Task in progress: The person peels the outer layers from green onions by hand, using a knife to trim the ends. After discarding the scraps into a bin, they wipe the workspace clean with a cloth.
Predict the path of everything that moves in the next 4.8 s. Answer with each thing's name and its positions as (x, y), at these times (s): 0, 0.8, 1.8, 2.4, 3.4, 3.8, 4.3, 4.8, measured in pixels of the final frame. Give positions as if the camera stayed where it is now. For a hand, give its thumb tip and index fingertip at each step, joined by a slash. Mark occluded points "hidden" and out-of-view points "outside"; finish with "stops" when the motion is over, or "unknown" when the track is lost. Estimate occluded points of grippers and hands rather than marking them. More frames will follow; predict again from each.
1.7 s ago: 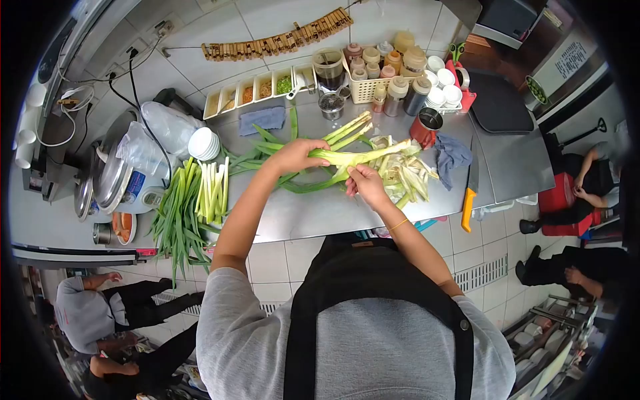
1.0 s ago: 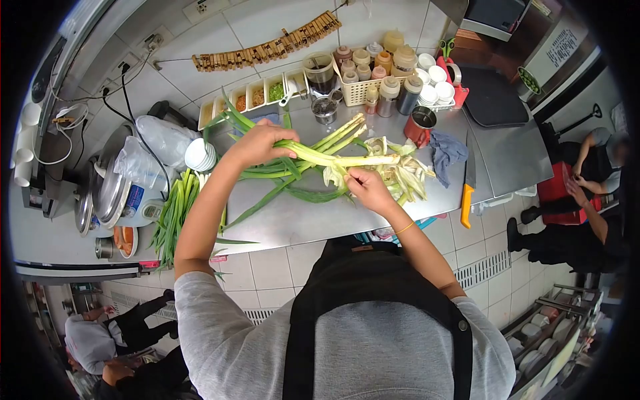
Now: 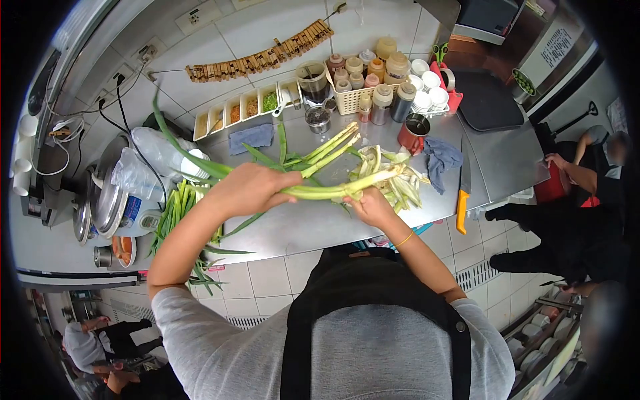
knife with orange handle: (464, 188) (464, 188) (404, 200) (393, 191) (367, 195) (376, 198) (419, 206) (462, 181)
thick green onion: (318, 192) (326, 172) (323, 183) (323, 183) (323, 183) (323, 183) (329, 172) (338, 178)
green onion outer leaf: (330, 202) (343, 194) (333, 198) (286, 153) (178, 202) hidden hidden hidden
left hand: (294, 200)/(293, 183) (327, 182)/(320, 163) (381, 187)/(377, 183) (275, 117)/(280, 119) (179, 176)/(172, 169) (301, 176)/(296, 169) (331, 179)/(321, 171) (339, 187)/(330, 176)
right hand: (346, 193)/(341, 188) (405, 157)/(389, 171) (411, 221)/(407, 225) (398, 205)/(399, 211) (380, 217)/(382, 220) (386, 222)/(387, 228) (415, 218)/(419, 216) (456, 193)/(467, 192)

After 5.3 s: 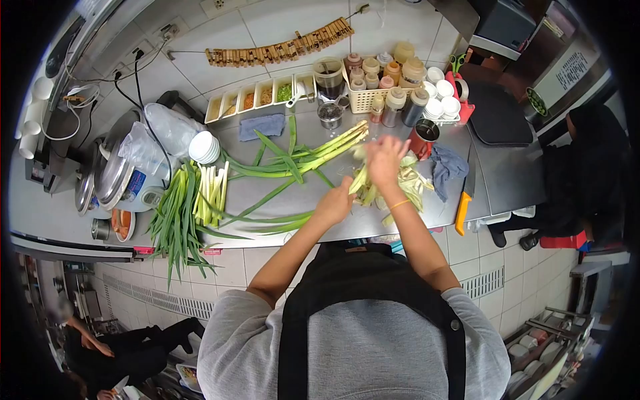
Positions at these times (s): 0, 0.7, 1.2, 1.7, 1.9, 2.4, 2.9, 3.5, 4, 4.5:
crumpled blue cloth: (448, 168) (448, 168) (448, 168) (448, 168) (448, 168) (446, 161) (461, 175) (352, 183) (331, 177) (329, 191)
thick green onion: (355, 186) (314, 211) (298, 205) (281, 221) (281, 212) (327, 173) (332, 167) (337, 186) (312, 188) (316, 162)
left hand: (353, 193)/(348, 180) (302, 235)/(297, 223) (296, 224)/(292, 218) (272, 247)/(270, 242) (280, 233)/(277, 228) (330, 187)/(323, 178) (337, 184)/(329, 173) (341, 209)/(333, 193) (322, 212)/(315, 203) (315, 197)/(312, 181)
right hand: (369, 147)/(371, 146) (358, 136)/(358, 139) (332, 148)/(335, 147) (360, 140)/(364, 146) (355, 153)/(364, 143) (436, 169)/(456, 160) (484, 175)/(485, 172) (345, 162)/(341, 157) (321, 157)/(315, 140) (323, 177)/(319, 163)

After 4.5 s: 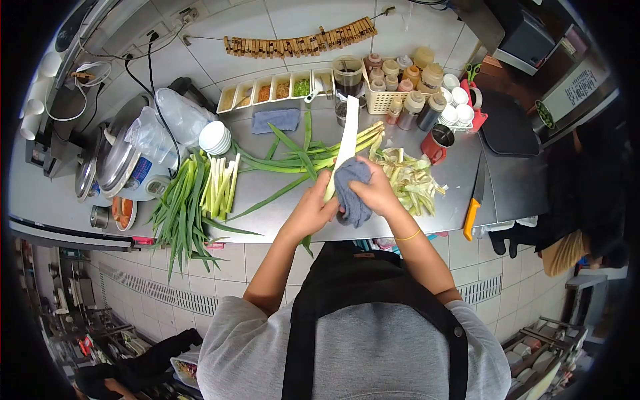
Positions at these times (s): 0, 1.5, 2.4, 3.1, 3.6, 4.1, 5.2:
knife with orange handle: (477, 195) (477, 195) (479, 204) (384, 184) (371, 179) (371, 190) (470, 213)
crumpled blue cloth: (352, 190) (498, 137) (461, 165) stops
thick green onion: (342, 160) (339, 181) (357, 166) (370, 162) (382, 158) (382, 158) (361, 162)
green onion leafy top: hidden hidden (269, 228) (288, 206) (255, 210) (167, 209) (177, 204)
left hand: (341, 195)/(338, 178) (333, 199)/(338, 195) (351, 184)/(348, 181) (355, 181)/(348, 181) (324, 178)/(321, 176) (188, 161)/(184, 147) (350, 177)/(356, 178)
right hand: (348, 176)/(345, 161) (533, 113)/(524, 101) (470, 217)/(463, 220) (392, 215)/(396, 220) (380, 196)/(384, 202) (388, 214)/(390, 218) (465, 223)/(471, 227)

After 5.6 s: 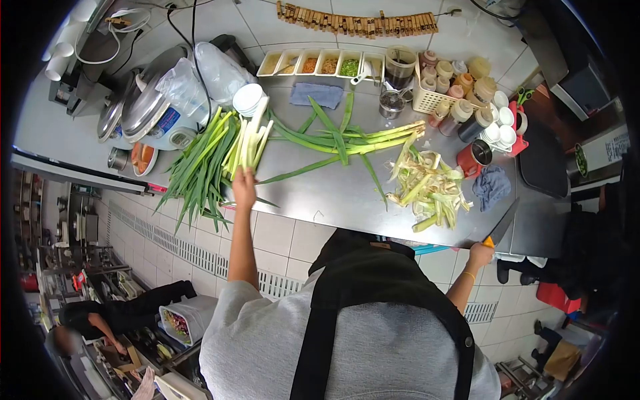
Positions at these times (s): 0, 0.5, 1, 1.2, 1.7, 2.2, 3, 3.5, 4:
knife with orange handle: (496, 234) (495, 219) stops
thick green onion: (252, 135) (271, 153) stops
long green onion: (365, 148) (365, 148) (365, 148) (371, 145) (389, 136) (397, 166) (405, 170) (397, 168) (401, 172)
left hand: (249, 166)/(250, 172) (331, 128)/(323, 121) (373, 133)/(365, 123) (363, 152)/(364, 141) (388, 141)/(386, 130) (399, 175)/(394, 164) (397, 179)/(404, 162) (387, 177)/(394, 159) (390, 181)/(402, 169)
right hand: (482, 240)/(489, 247) (483, 223)/(489, 229) (478, 219)/(492, 218) (459, 202)/(473, 193) (524, 194)/(526, 199) (421, 152)/(412, 164) (416, 164)/(411, 173) (407, 173)/(403, 184) (410, 172)/(401, 178)

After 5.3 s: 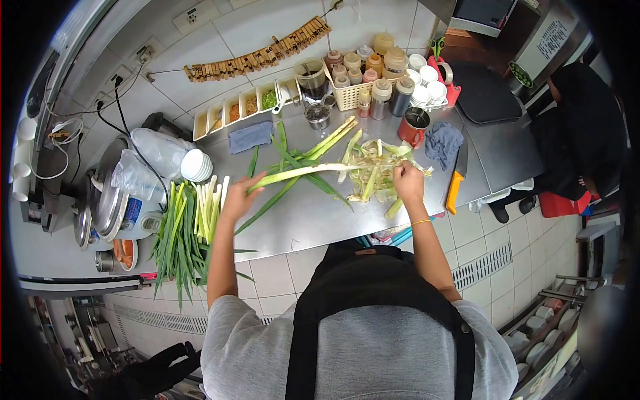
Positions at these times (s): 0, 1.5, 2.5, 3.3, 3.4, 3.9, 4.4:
crumpled blue cloth: (443, 143) (443, 143) (443, 143) (443, 143) (443, 143) (442, 144) (488, 124)
long green onion: (280, 177) (310, 183) (270, 196) (309, 179) (311, 177) (303, 176) (300, 162)
left hand: (261, 188)/(263, 171) (293, 190)/(302, 180) (258, 212)/(255, 198) (298, 188)/(302, 189) (299, 187)/(304, 188) (292, 186)/(296, 185) (290, 177)/(296, 175)
right hand: (400, 165)/(401, 168) (361, 165)/(361, 169) (402, 150)/(396, 152) (387, 155)/(394, 140) (420, 142)/(435, 130) (457, 136)/(462, 135) (529, 123)/(504, 91)

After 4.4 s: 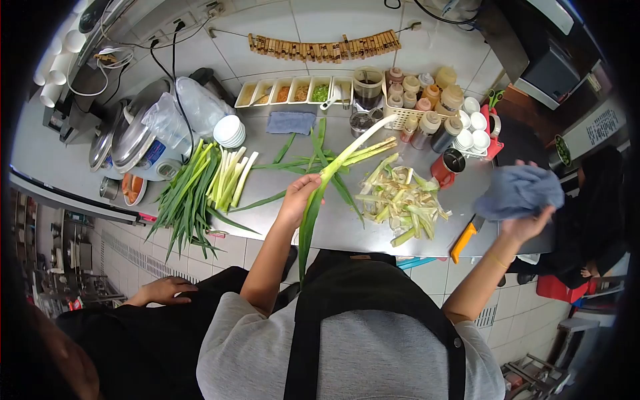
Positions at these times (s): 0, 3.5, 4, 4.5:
crumpled blue cloth: (518, 193) (469, 192) stops
long green onion: (333, 166) (325, 140) (314, 147) (305, 153)
left hand: (319, 176)/(324, 177) (309, 154)/(313, 150) unknown

